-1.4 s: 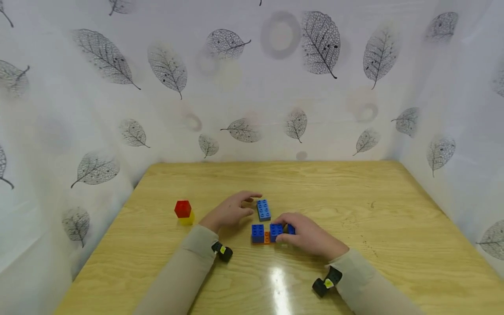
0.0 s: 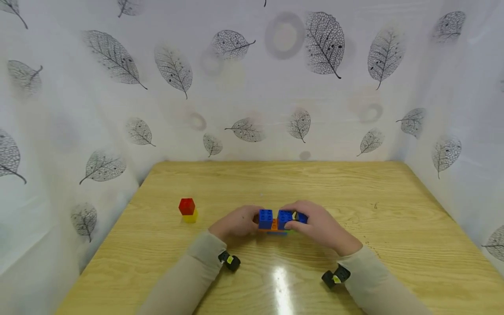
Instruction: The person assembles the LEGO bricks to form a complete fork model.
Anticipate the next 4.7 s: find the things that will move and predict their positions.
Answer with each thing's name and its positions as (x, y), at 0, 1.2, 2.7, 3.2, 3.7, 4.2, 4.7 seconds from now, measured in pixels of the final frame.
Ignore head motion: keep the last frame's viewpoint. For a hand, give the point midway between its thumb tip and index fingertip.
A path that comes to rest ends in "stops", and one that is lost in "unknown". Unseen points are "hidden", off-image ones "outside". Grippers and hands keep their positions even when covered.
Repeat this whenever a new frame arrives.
left hand: (265, 226) (267, 227) (266, 233) (268, 227) (253, 218) (221, 202) (192, 195)

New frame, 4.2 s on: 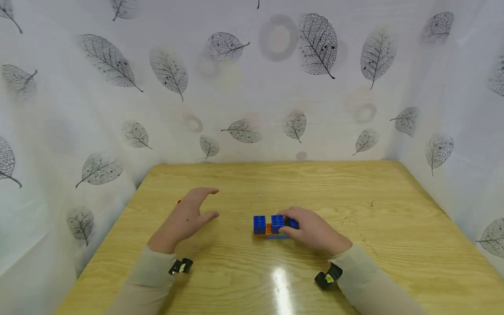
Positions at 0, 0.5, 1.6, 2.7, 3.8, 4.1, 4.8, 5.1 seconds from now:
three-pronged blue, orange and green LEGO assembly: (277, 225) (277, 225) (277, 225) (279, 218) (282, 211) (285, 209) (280, 212) (279, 213)
light blue rectangular LEGO brick: (276, 235) (276, 236) (277, 236) (278, 231) (281, 225) (283, 222) (279, 223) (279, 225)
red and yellow LEGO stack: (185, 212) (185, 212) (186, 212) (223, 224) (275, 235) (280, 232) stops
left hand: (218, 203) (189, 196) (189, 205) (226, 221) (280, 228) (284, 226) (272, 213) (271, 214)
right hand: (277, 224) (277, 224) (277, 223) (278, 217) (283, 210) (285, 208) (280, 210) (280, 210)

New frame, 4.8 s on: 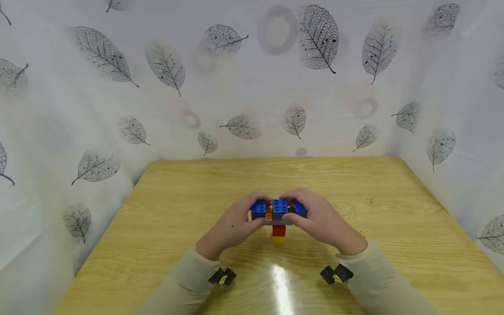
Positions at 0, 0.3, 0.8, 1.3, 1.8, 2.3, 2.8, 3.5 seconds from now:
red and yellow LEGO stack: (279, 231) (279, 231) (279, 231) (279, 231) (279, 231) (279, 233) (280, 241) (277, 243)
left hand: (271, 211) (270, 212) (271, 215) (268, 215) (269, 215) (267, 208) (265, 206) (258, 206)

